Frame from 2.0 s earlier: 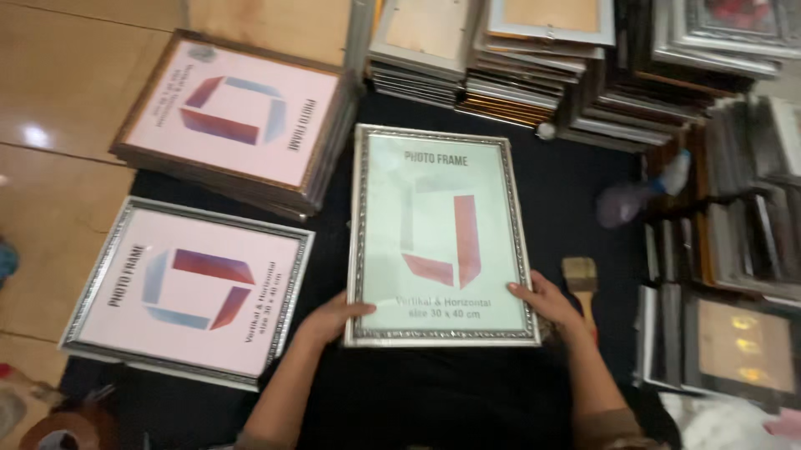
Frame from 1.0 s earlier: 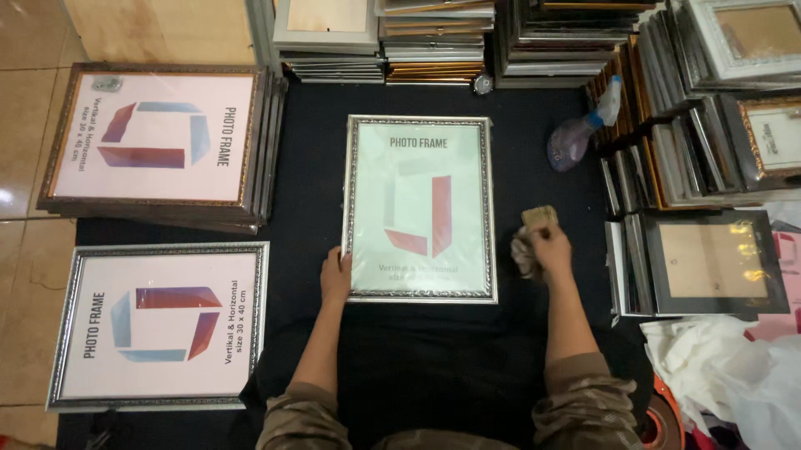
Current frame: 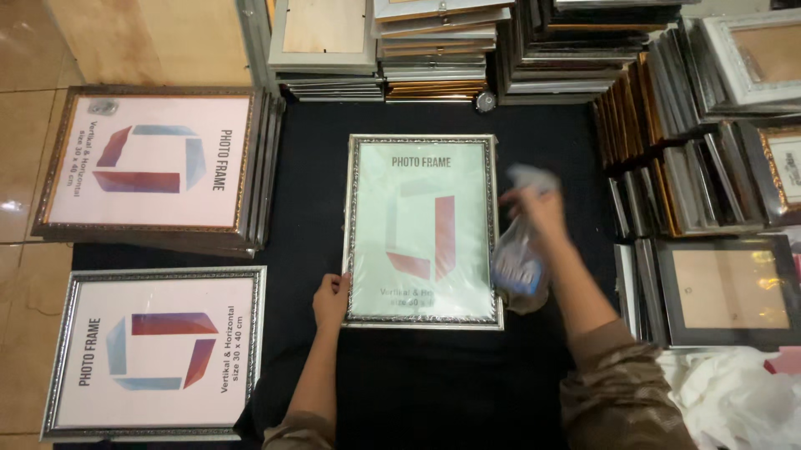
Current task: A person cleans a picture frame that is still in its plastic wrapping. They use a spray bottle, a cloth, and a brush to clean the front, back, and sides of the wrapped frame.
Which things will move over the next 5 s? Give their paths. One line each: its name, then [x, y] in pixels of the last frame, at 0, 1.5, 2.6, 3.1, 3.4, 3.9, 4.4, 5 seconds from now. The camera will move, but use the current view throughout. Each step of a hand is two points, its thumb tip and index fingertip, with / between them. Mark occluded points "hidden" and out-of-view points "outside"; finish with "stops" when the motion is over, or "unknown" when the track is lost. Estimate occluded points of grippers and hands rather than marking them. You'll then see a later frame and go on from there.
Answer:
translucent purple spray bottle with blue and white trigger: [522, 244] [601, 206] stops
crumpled gray-brown cloth: [527, 301] [527, 301] [406, 197] [410, 177] [339, 239] [339, 258] [337, 207] [334, 148]
left hand: [349, 274]/[343, 282] [341, 275]/[343, 276] [349, 269]/[347, 251] [347, 270]/[345, 252] [346, 269]/[341, 257] [341, 272]/[330, 251] [344, 269]/[333, 253] [347, 266]/[343, 248]
right hand: [515, 189]/[504, 195] [580, 227]/[593, 226] [412, 214]/[415, 200] [420, 198]/[423, 178] [362, 252]/[352, 244] [359, 283]/[346, 273] [356, 229]/[359, 209] [353, 166]/[345, 159]

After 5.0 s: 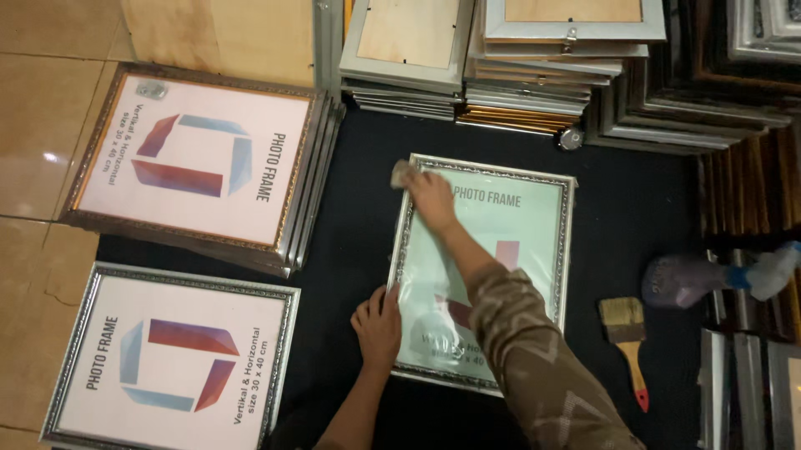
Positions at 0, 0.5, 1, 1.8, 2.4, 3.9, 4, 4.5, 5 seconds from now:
crumpled gray-brown cloth: [404, 174] [523, 165] [442, 151] [535, 309] [579, 186] [513, 282] [548, 216] [442, 262] [406, 222]
right hand: [410, 187]/[403, 177] [525, 181]/[525, 174] [445, 167]/[436, 151] [532, 337]/[529, 309] [553, 193]/[570, 176] [525, 276]/[501, 279] [537, 237]/[528, 232] [440, 293]/[436, 277] [401, 239]/[399, 215]

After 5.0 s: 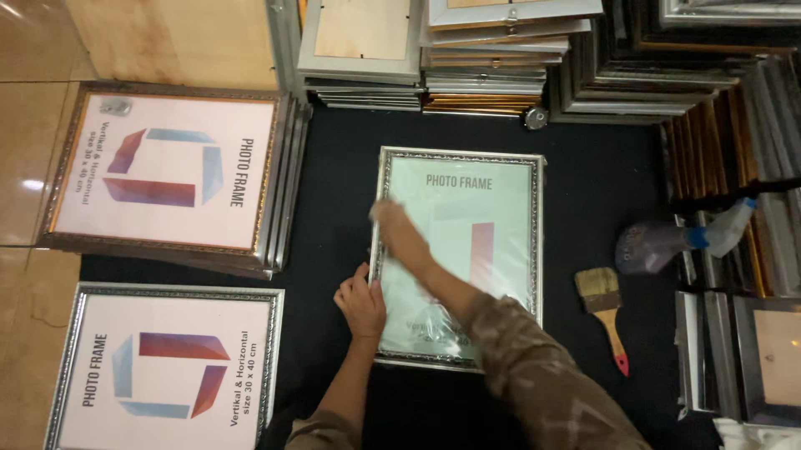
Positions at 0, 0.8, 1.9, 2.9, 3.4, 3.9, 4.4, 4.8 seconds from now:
crumpled gray-brown cloth: [380, 210] [438, 236] [411, 336] [548, 351] [544, 222] [543, 177] [498, 347] [503, 227]
left hand: [374, 281]/[367, 266] [371, 272]/[370, 262] [384, 283]/[378, 260] [389, 282]/[382, 258] stops
right hand: [378, 228]/[374, 204] [421, 278]/[436, 231] [407, 359]/[401, 341] [537, 355]/[549, 330] [531, 237]/[534, 211] [532, 190]/[531, 163] [501, 391]/[479, 362] [505, 244]/[501, 222]

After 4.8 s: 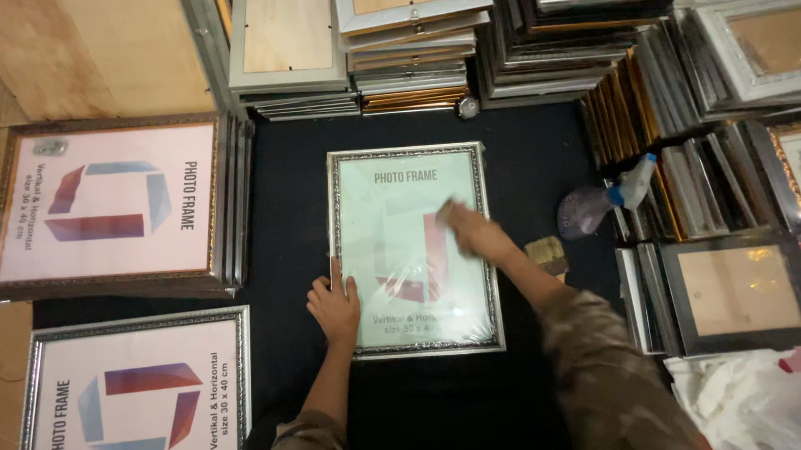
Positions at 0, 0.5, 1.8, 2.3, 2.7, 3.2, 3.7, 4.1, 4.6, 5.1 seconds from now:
crumpled gray-brown cloth: [449, 212] [379, 228] [343, 274] [327, 184] [392, 144] [424, 194] [337, 203] [338, 315] [337, 305] [344, 302]
left hand: [348, 279]/[334, 259] [340, 282]/[333, 264] [331, 283]/[320, 269] [337, 274]/[331, 255] [333, 273]/[332, 253] [334, 275]/[333, 256] [323, 278]/[321, 261] [297, 268]/[309, 253] [330, 251]/[332, 254] [346, 269]/[333, 258]
right hand: [453, 229]/[447, 209] [389, 267]/[377, 233] [341, 298]/[329, 276] [329, 207]/[318, 186] [392, 167]/[385, 149] [409, 222]/[417, 187] [336, 216]/[332, 200] [342, 334]/[326, 323] [338, 333]/[336, 317] [342, 323]/[337, 309]

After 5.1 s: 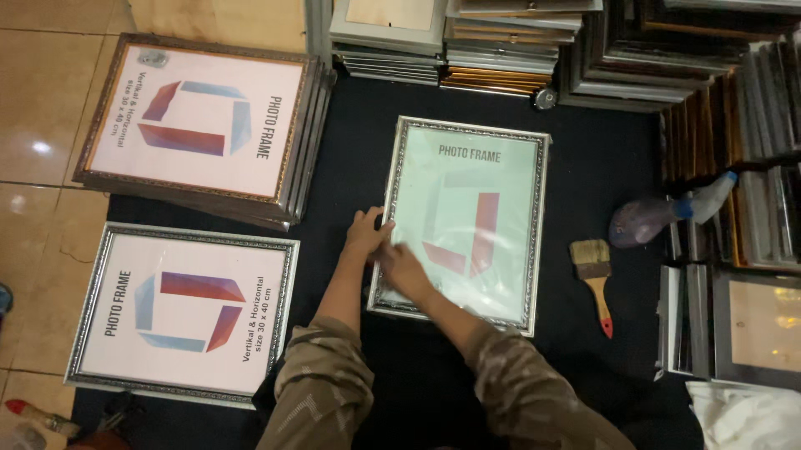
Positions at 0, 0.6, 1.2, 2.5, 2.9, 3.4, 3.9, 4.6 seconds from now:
crumpled gray-brown cloth: [384, 255] [395, 305] [440, 314] [518, 255] [527, 145] [511, 251] [498, 201] [496, 211]
left hand: [395, 223]/[383, 212] [395, 233]/[379, 208] [393, 233]/[380, 210] [473, 305]/[484, 278] [473, 300]/[481, 271] [471, 296]/[469, 260] [468, 299]/[464, 262] [466, 296]/[460, 264]
right hand: [378, 273]/[376, 259] [400, 328]/[388, 314] [448, 341]/[427, 320] [519, 273]/[508, 251] [529, 169]/[523, 133] [484, 235]/[485, 229] [504, 206]/[500, 188] [502, 222]/[502, 198]

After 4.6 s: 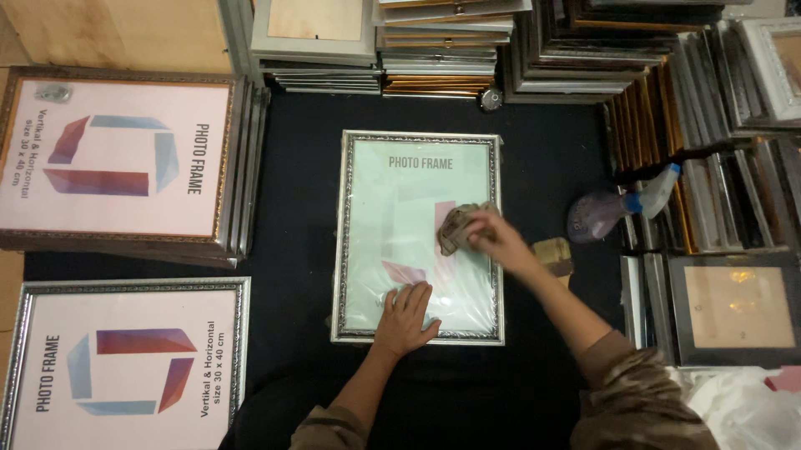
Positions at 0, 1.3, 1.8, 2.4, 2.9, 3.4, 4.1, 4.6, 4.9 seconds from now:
crumpled gray-brown cloth: [461, 228] [407, 171] [395, 176] [360, 248] [456, 191] [352, 128] [493, 185] [493, 299] [483, 321]
left hand: [440, 320]/[430, 286] [435, 319]/[423, 290] [436, 319]/[424, 291] [438, 322]/[426, 293] [433, 304]/[411, 267] [437, 308]/[418, 268] [432, 305]/[417, 269] [430, 305]/[411, 271] [401, 299]/[382, 272]
right hand: [469, 239]/[465, 214] [405, 187]/[395, 181] [386, 184]/[390, 194] [355, 255]/[370, 262] [447, 203]/[440, 197] [355, 133]/[351, 126] [496, 188]/[494, 181] [496, 303]/[501, 294] [487, 316]/[505, 310]

